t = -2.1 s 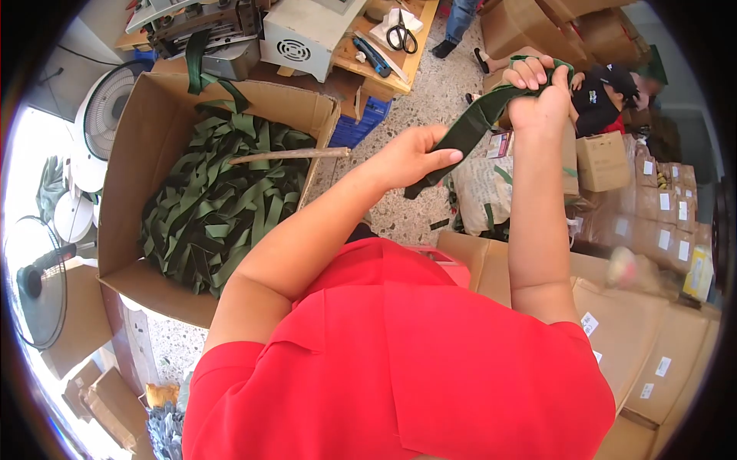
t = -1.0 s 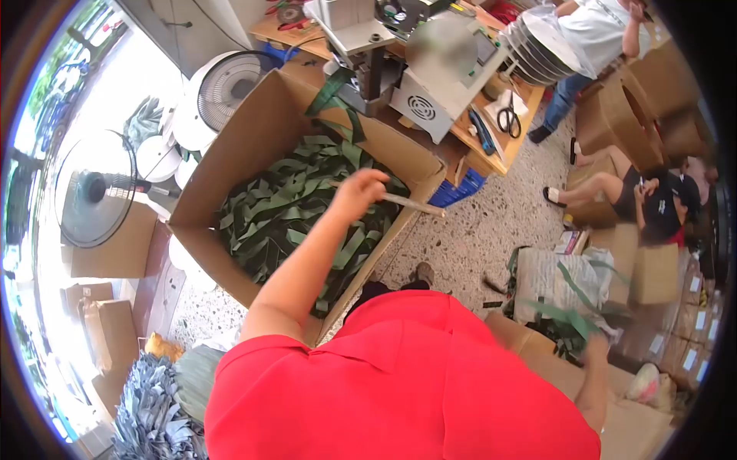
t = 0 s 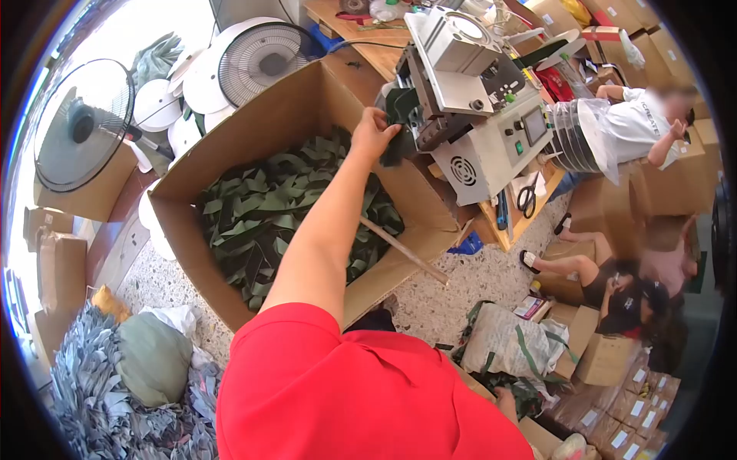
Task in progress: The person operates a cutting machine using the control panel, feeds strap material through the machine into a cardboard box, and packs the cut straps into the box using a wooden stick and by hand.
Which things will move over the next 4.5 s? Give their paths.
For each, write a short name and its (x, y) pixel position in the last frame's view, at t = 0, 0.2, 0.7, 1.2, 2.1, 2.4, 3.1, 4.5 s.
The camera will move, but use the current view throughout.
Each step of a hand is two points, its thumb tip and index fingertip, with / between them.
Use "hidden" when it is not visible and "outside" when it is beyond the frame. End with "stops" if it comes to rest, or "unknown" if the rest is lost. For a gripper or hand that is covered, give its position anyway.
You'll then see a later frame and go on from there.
wooden stick: (397, 245) (397, 245) (397, 245) (397, 245) (385, 237) (390, 239) (381, 241) (473, 281)
green webbing strap: (397, 115) (370, 130) (392, 117) (348, 158) (248, 256) (210, 267) (242, 264) hidden
left hand: (394, 129)/(380, 115) (352, 151)/(344, 144) (388, 125)/(374, 114) (316, 193)/(312, 191) (183, 287)/(187, 270) (153, 316)/(152, 298) (211, 290)/(210, 277) (363, 140)/(360, 136)
right hand: (489, 398)/(497, 389) (500, 369)/(508, 357) (479, 378)/(486, 367) (463, 395)/(468, 387) (411, 273)/(417, 262) (439, 276)/(439, 272) (425, 275)/(427, 269) (543, 351)/(547, 333)

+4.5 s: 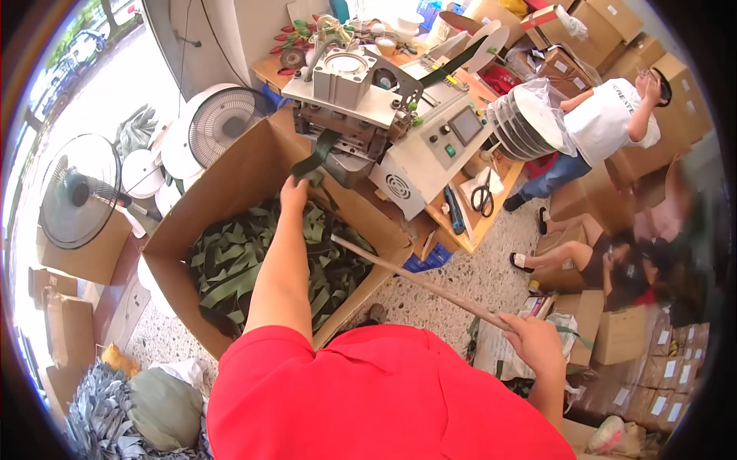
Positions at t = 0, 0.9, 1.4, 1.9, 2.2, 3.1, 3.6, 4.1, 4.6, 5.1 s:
wooden stick: (424, 284) (361, 237) (364, 247) (318, 260) (349, 249) (351, 299) (377, 261) (303, 285) (426, 258) (417, 260)
green webbing strap: (313, 159) (230, 301) (226, 310) (253, 247) (309, 267) hidden hidden hidden hidden hidden
left hand: (305, 180)/(303, 177) (174, 361)/(178, 358) (167, 387)/(170, 378) (203, 266)/(208, 260) (278, 342)/(273, 324) (202, 324)/(180, 313) (201, 325)/(184, 313) stops
right hand: (509, 337)/(508, 318) (431, 270)/(416, 255) (442, 296)/(431, 277) (395, 306)/(384, 284) (394, 290)/(387, 273) (408, 338)/(392, 316) (444, 311)/(430, 285) (411, 338)/(414, 320) (503, 350)/(513, 348) (469, 350)/(478, 350)

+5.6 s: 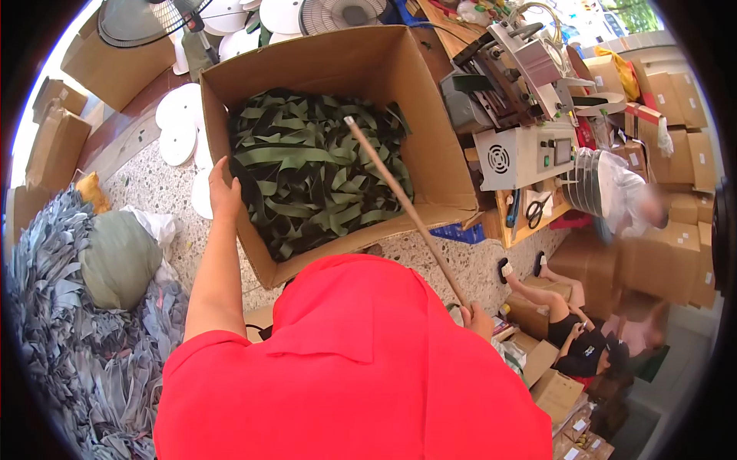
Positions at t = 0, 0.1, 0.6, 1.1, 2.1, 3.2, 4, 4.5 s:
wooden stick: (409, 207) (421, 195) (418, 176) (406, 167) (422, 182) stops
green webbing strap: (470, 83) (470, 83) (470, 83) (470, 83) (474, 91) (344, 167) (344, 160) hidden
green webbing strap: hidden hidden hidden hidden hidden hidden (461, 96) (465, 77)
right hand: (461, 308)/(469, 310) (466, 300)/(473, 302) (467, 266)/(475, 263) (449, 210)/(447, 207) (423, 333)/(431, 326) (420, 324)/(423, 317) (418, 335)/(421, 325) (419, 342)/(419, 336)

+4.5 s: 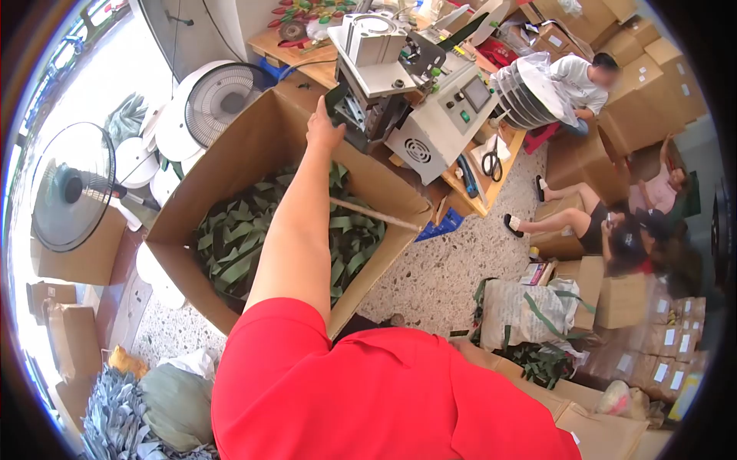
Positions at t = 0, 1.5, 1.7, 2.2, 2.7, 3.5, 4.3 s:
green webbing strap: (336, 103) (246, 336) (248, 339) (361, 267) (416, 251) (393, 272) (482, 247)
left hand: (340, 124)/(319, 101) (167, 365)/(165, 356) (181, 305)/(182, 292) (322, 264)/(332, 251) (231, 283)/(234, 269) (223, 276)/(227, 267) (229, 301)/(218, 281)
right hand: (453, 348)/(452, 342) (385, 264)/(379, 250) (381, 263)/(374, 246) (393, 277)/(385, 268) (557, 225)/(553, 231) (572, 245)/(563, 236) (565, 238)/(559, 232)

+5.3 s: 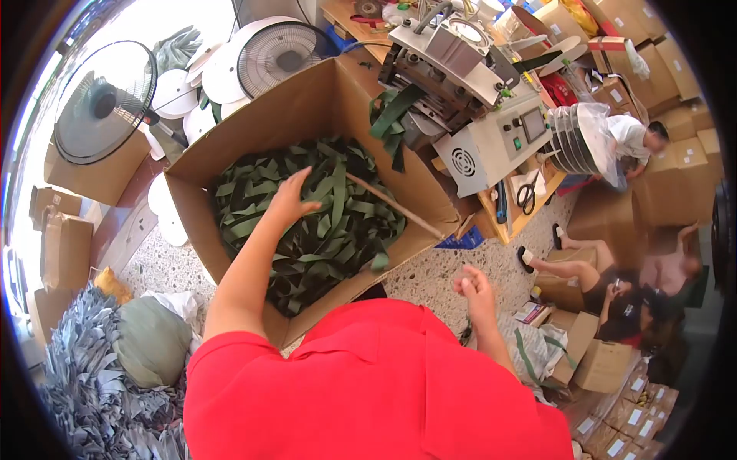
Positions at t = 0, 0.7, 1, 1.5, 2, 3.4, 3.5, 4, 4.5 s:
green webbing strap: (389, 118) (335, 203) (284, 242) hidden hidden hidden hidden hidden hidden
green webbing strap: hidden hidden hidden (390, 96) (390, 96) (224, 227) (254, 231) (267, 226) (354, 249)
left hand: (317, 207)/(309, 169) (293, 211)/(291, 202) (224, 262)/(225, 247) (253, 278)/(251, 250) (372, 146)/(365, 107) (107, 402)/(104, 395) (101, 402)/(97, 390) (258, 220)/(276, 213) (350, 275)/(365, 258)
right hand: (463, 281)/(463, 267) (468, 314)/(473, 300) (437, 301)/(439, 282) (394, 307)/(393, 289) (452, 364)/(456, 357) (320, 157)/(314, 151) (293, 179)/(287, 171) (264, 361)/(251, 356) (364, 271)/(368, 249)

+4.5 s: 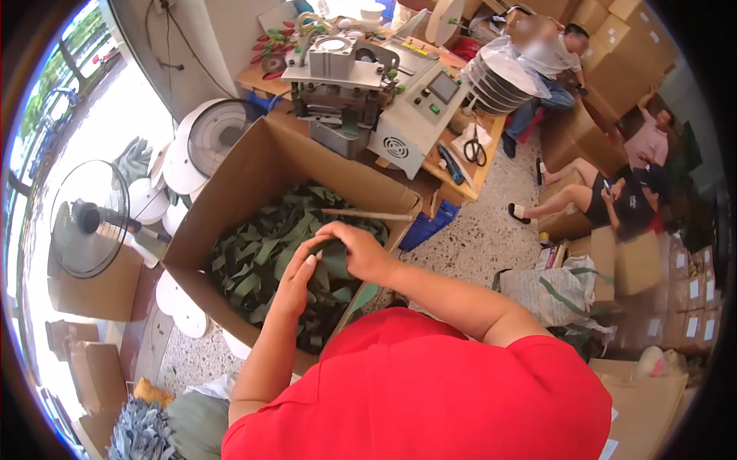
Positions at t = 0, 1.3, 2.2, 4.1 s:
green webbing strap: (332, 255) (226, 282) (324, 260) hidden
left hand: (319, 263)/(327, 245) (210, 305)/(208, 307) (327, 212)/(343, 221) (369, 290)/(366, 282)
right hand: (328, 253)/(324, 236) (479, 84)/(477, 67) (467, 89)/(456, 86) (631, 340)/(634, 335)

